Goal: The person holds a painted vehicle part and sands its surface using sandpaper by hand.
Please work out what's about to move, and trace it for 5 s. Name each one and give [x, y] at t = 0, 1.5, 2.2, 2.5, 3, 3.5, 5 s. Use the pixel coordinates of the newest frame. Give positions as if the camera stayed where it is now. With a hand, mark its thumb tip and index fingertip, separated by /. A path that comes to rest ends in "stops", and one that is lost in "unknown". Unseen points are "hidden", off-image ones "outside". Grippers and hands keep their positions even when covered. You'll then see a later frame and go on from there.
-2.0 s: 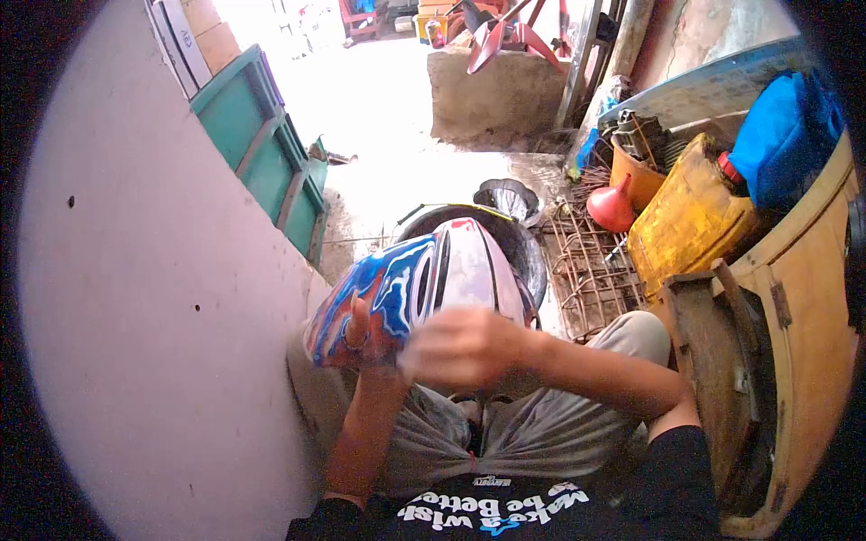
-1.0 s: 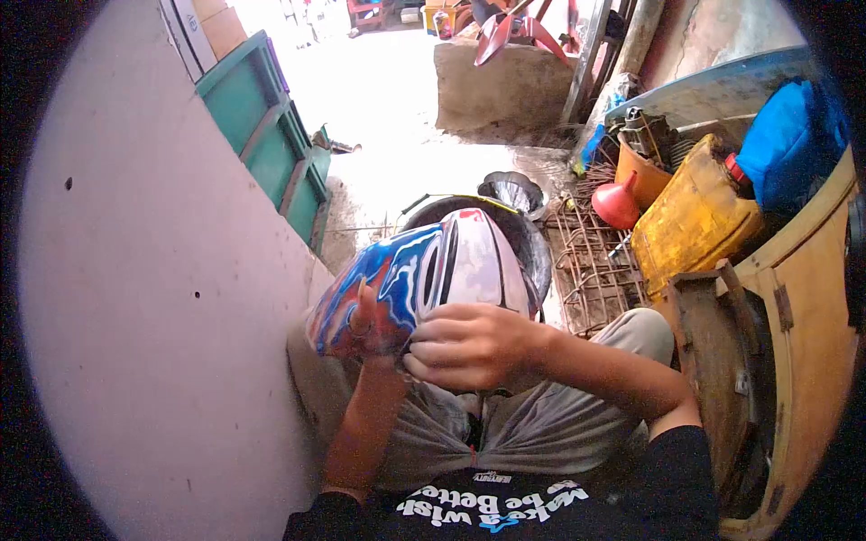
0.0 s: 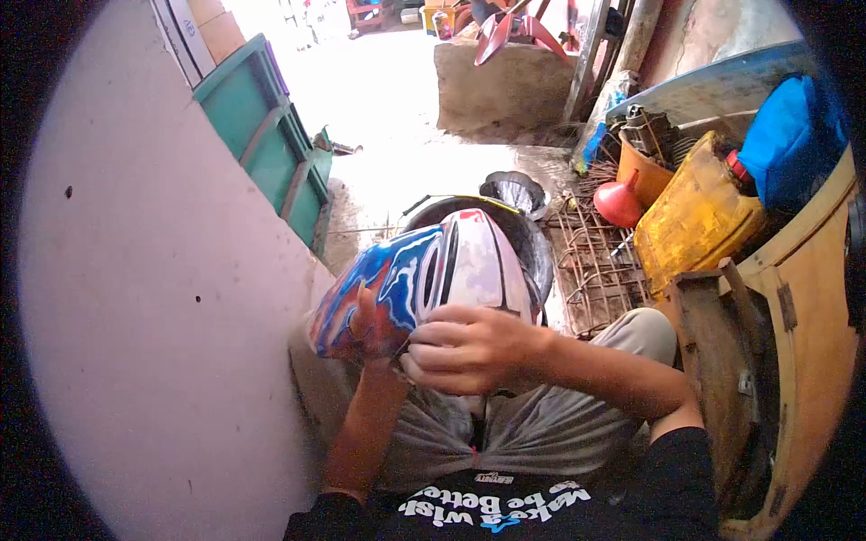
small piece of sandpaper: [402, 358] [449, 253] [420, 315] [449, 257] [414, 349] [445, 267] [439, 262]
left hand: [357, 292]/[415, 259] [358, 297]/[411, 258] [356, 295]/[410, 258] [357, 299]/[416, 265] [354, 294]/[410, 264] [357, 291]/[412, 254] [343, 292]/[395, 262]
right hand: [433, 371]/[415, 368] [462, 270]/[454, 265] [443, 317]/[437, 306] [466, 268]/[458, 257] [442, 342]/[432, 335] [464, 276]/[453, 269] [459, 274]/[451, 265]

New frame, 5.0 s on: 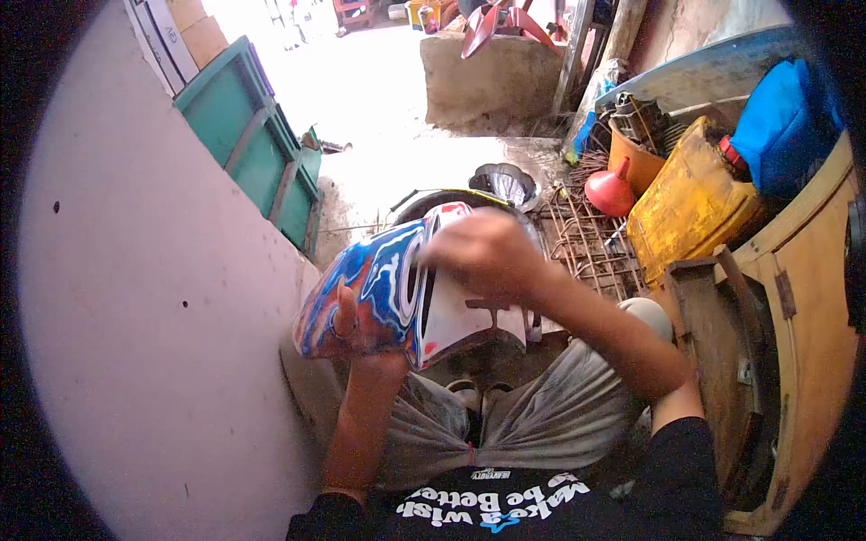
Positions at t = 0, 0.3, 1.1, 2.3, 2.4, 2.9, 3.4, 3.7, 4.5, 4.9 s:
small piece of sandpaper: [422, 257] [405, 322] [400, 314] [444, 226] [415, 276] [408, 308] [392, 336] [415, 282] [410, 309] [436, 240]
left hand: [327, 292]/[379, 259] [325, 295]/[390, 258] [324, 293]/[393, 253] [341, 293]/[400, 261] [345, 291]/[402, 262] [339, 291]/[401, 261] [341, 293]/[395, 258] [363, 287]/[406, 272] [338, 289]/[401, 257] [343, 295]/[402, 262]
right hand: [444, 269]/[435, 260] [436, 302]/[422, 295] [424, 315]/[415, 308] [460, 253]/[449, 245] [439, 287]/[429, 277] [434, 312]/[421, 301] [424, 319]/[407, 318] [436, 287]/[427, 281] [434, 311]/[422, 303] [450, 274]/[444, 264]

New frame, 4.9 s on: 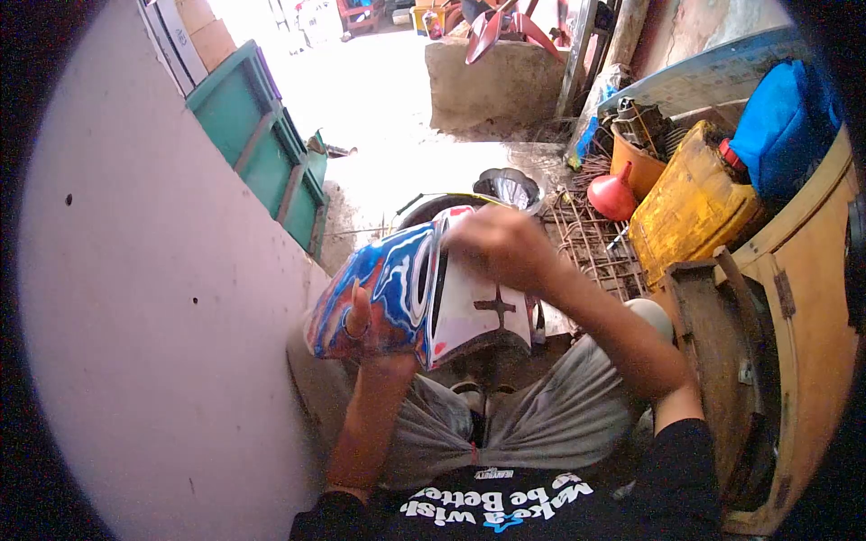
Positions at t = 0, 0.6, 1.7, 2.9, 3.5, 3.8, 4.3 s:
small piece of sandpaper: [442, 241] [430, 269] [420, 289] [456, 226] [425, 281] [413, 320] [423, 284]
right hand: [456, 274]/[450, 265] [451, 276]/[442, 268] [442, 293]/[432, 284] [470, 238]/[462, 232] [446, 288]/[433, 279] [438, 316]/[421, 309] [443, 288]/[432, 283]

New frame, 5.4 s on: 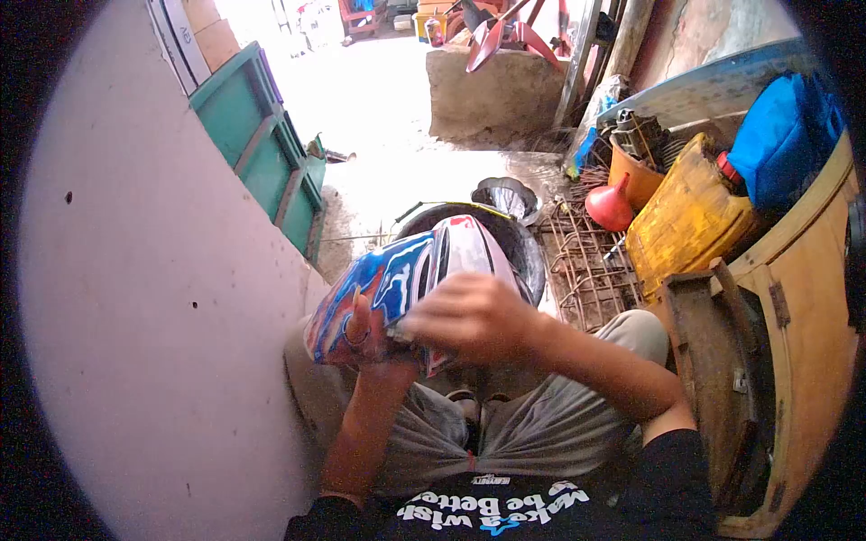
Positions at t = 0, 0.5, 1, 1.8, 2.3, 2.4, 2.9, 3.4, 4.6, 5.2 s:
small piece of sandpaper: [398, 333] [432, 267] [391, 366] [436, 262] [391, 362] [429, 274] [390, 365] [439, 254] [439, 247] [407, 299]
left hand: [338, 304]/[405, 269] [354, 300]/[417, 270] [353, 302]/[406, 277] [354, 301]/[412, 269] [357, 300]/[413, 276] [348, 296]/[410, 263] [351, 294]/[406, 267] [357, 301]/[412, 270] [326, 309]/[402, 265] [342, 292]/[397, 260]
right hand: [429, 335]/[413, 325] [451, 289]/[438, 278] [423, 359]/[408, 352] [450, 280]/[437, 273] [425, 366]/[408, 361] [453, 284]/[440, 273] [422, 370]/[406, 362] [455, 277]/[446, 266] [457, 280]/[445, 266] [425, 315]/[411, 300]

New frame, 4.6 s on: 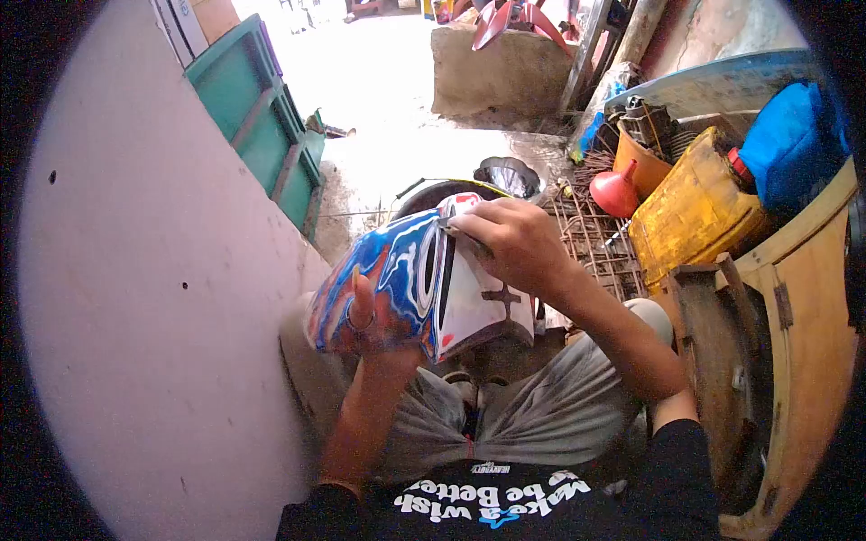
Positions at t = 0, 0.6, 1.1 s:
small piece of sandpaper: [447, 225] [411, 278] [445, 233]
left hand: [325, 289]/[407, 243] [342, 270]/[401, 237] [337, 278]/[414, 241]
right hand: [464, 260]/[452, 244] [431, 296]/[416, 280] [459, 242]/[449, 230]

